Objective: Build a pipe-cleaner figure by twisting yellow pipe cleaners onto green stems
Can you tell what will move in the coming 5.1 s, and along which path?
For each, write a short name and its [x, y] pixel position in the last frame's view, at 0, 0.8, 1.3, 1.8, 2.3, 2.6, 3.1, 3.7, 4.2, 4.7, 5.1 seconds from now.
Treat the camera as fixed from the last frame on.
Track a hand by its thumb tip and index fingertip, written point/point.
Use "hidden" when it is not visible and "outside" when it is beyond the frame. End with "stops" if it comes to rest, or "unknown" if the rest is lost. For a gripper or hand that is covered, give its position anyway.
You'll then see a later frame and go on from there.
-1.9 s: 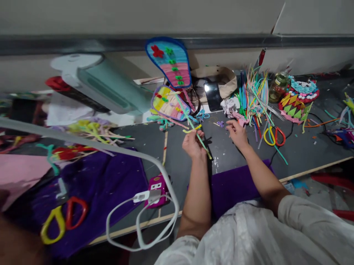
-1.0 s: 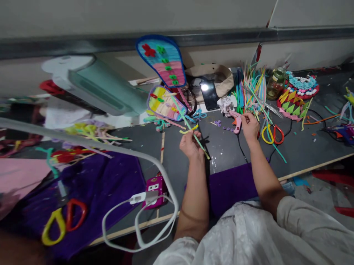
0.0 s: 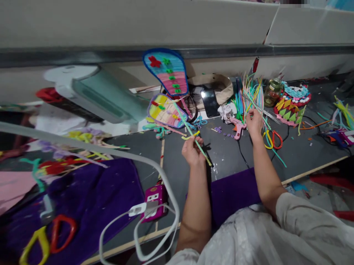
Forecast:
green stem with yellow crosspieces: [193, 136] [226, 131] [225, 135] [223, 135] [221, 131] [214, 130] [197, 133] stops
long mint green pipe cleaner: hidden hidden hidden hidden hidden hidden hidden hidden [256, 106] [261, 100] [246, 120]
left hand: [193, 137]/[193, 138] [224, 143]/[224, 145] [222, 146]/[224, 147] [220, 144]/[223, 146] [219, 143]/[221, 145] [213, 142]/[214, 143] [198, 136]/[199, 139] stops
right hand: [249, 114]/[248, 113] [218, 124]/[218, 124] [203, 123]/[202, 124] [199, 126]/[201, 126] [197, 133]/[199, 133] [205, 122]/[204, 121] [246, 109]/[245, 110] [260, 106]/[259, 106] [259, 113]/[259, 113] [258, 100]/[259, 98] [242, 117]/[236, 116]

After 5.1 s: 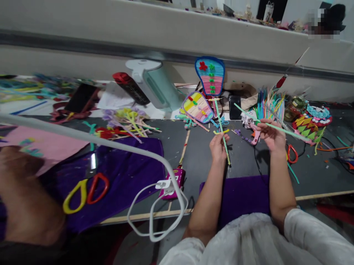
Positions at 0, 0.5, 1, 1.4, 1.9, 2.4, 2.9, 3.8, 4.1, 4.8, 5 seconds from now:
green stem with yellow crosspieces: [222, 130] [220, 129] [223, 131] [223, 129] [226, 128] [230, 125] [232, 124] [232, 125] [231, 125] [226, 126] [224, 127]
long mint green pipe cleaner: [272, 127] [254, 124] [252, 124] [259, 121] [267, 122] [263, 134] [266, 128] [260, 112] [261, 117] [249, 157] [240, 164]
left hand: [223, 133]/[223, 135] [222, 132]/[221, 134] [225, 132]/[224, 134] [226, 132]/[225, 134] [228, 132]/[228, 134] [231, 132]/[231, 134] [231, 133]/[231, 136] [232, 133]/[231, 137] [231, 133]/[231, 137] [226, 133]/[227, 137] [225, 132]/[226, 136]
right hand: [269, 123]/[263, 122] [260, 119]/[256, 122] [251, 122]/[248, 123] [231, 131]/[230, 133] [243, 124]/[244, 125] [233, 130]/[232, 130] [234, 130]/[232, 131] [235, 129]/[234, 129] [234, 129]/[233, 130] [229, 135]/[224, 136] [228, 136]/[222, 135]

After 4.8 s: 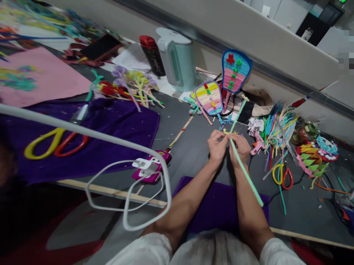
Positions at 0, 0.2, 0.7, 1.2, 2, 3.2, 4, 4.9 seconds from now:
green stem with yellow crosspieces: [232, 128] [230, 128] [230, 128] [228, 127] [230, 131] [238, 139] [237, 137] [235, 135]
long mint green pipe cleaner: [244, 169] [233, 174] [208, 172] [222, 165] [224, 164] [225, 167] [221, 170] [208, 166]
left hand: [229, 135]/[229, 139] [229, 133]/[228, 137] [229, 134]/[228, 135] [229, 134]/[228, 136] [232, 135]/[230, 136] [241, 143]/[237, 144] [239, 140]/[237, 142] [237, 139]/[235, 139]
right hand: [232, 139]/[227, 138] [231, 139]/[225, 136] [229, 139]/[226, 135] [229, 137]/[228, 135] [242, 134]/[241, 131] [241, 136]/[243, 136] [241, 136]/[240, 137] [239, 136]/[239, 138]

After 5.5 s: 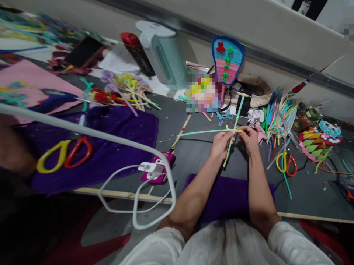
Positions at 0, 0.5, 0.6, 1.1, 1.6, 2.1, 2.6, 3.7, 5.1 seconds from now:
long mint green pipe cleaner: [207, 132] [201, 124] [204, 126] [203, 128] [200, 130] [201, 138] [197, 140] stops
left hand: [237, 132]/[235, 132] [238, 131]/[235, 134] [238, 131]/[236, 133] [237, 134]/[234, 135] [232, 128]/[231, 135] [233, 133]/[232, 134] [231, 129]/[228, 132] [228, 132]/[228, 135] [232, 135]/[232, 139]
right hand: [238, 132]/[239, 131] [240, 132]/[240, 132] [240, 132]/[239, 132] [239, 133]/[239, 133] [238, 134]/[237, 134] [238, 132]/[237, 132] [232, 131]/[231, 134] [233, 133]/[231, 135] [235, 132]/[235, 134]

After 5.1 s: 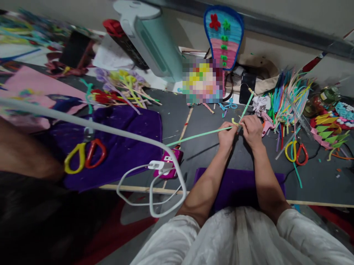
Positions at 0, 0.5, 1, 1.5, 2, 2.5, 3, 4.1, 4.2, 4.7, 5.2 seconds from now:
green stem with yellow crosspieces: [241, 118] [243, 123] [237, 121] [244, 127] [249, 129] [236, 118] [228, 116] [233, 119] [234, 120] [239, 119] [235, 119]
long mint green pipe cleaner: [201, 135] [202, 132] [206, 132] [215, 128] [216, 126] [202, 135] [196, 144] [197, 134] [199, 132] [204, 137] [200, 135]
left hand: [237, 126]/[237, 130] [242, 128]/[241, 132] [238, 124]/[235, 126] [242, 130]/[242, 131] [247, 133]/[245, 134] [236, 121]/[233, 126] [227, 120]/[227, 125] [234, 121]/[232, 123] [235, 121]/[233, 124] [238, 124]/[236, 127] [236, 119]/[233, 122]
right hand: [240, 122]/[240, 125] [243, 120]/[243, 121] [250, 115]/[250, 117] [242, 122]/[242, 121] [245, 125]/[246, 127] [235, 120]/[238, 122] [232, 122]/[231, 125] [240, 122]/[233, 120] [240, 122]/[233, 120] [239, 122]/[236, 122] [238, 119]/[239, 119]

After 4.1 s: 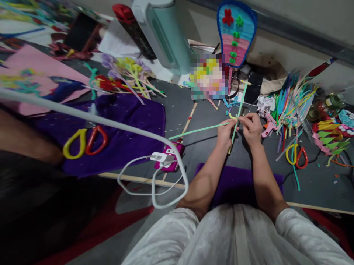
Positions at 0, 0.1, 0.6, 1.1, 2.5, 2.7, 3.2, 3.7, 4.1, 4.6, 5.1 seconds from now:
green stem with yellow crosspieces: [238, 118] [239, 119] [243, 118] [240, 118] [242, 121] [244, 123] [243, 125] [242, 122] [242, 120] stops
long mint green pipe cleaner: [200, 130] [202, 128] [207, 134] [203, 131] [209, 133] [208, 140] [208, 140] [207, 127] [211, 127] [212, 130] [211, 127]
left hand: [239, 119]/[236, 122] [239, 120]/[237, 122] [241, 123]/[240, 126] [240, 118]/[237, 120] [242, 125]/[240, 123] [244, 124]/[240, 122] [245, 124]/[242, 120] [241, 122]/[239, 119] [240, 123]/[239, 120] [242, 123]/[239, 123] [238, 122]/[236, 123]
right hand: [244, 121]/[238, 119] [244, 121]/[237, 119] [243, 121]/[240, 121] [243, 118]/[243, 119] [243, 120]/[244, 122] [244, 121]/[245, 123] [243, 122]/[244, 124] [243, 121]/[243, 122] [242, 120]/[242, 122] [243, 119]/[244, 122] [241, 121]/[241, 123]

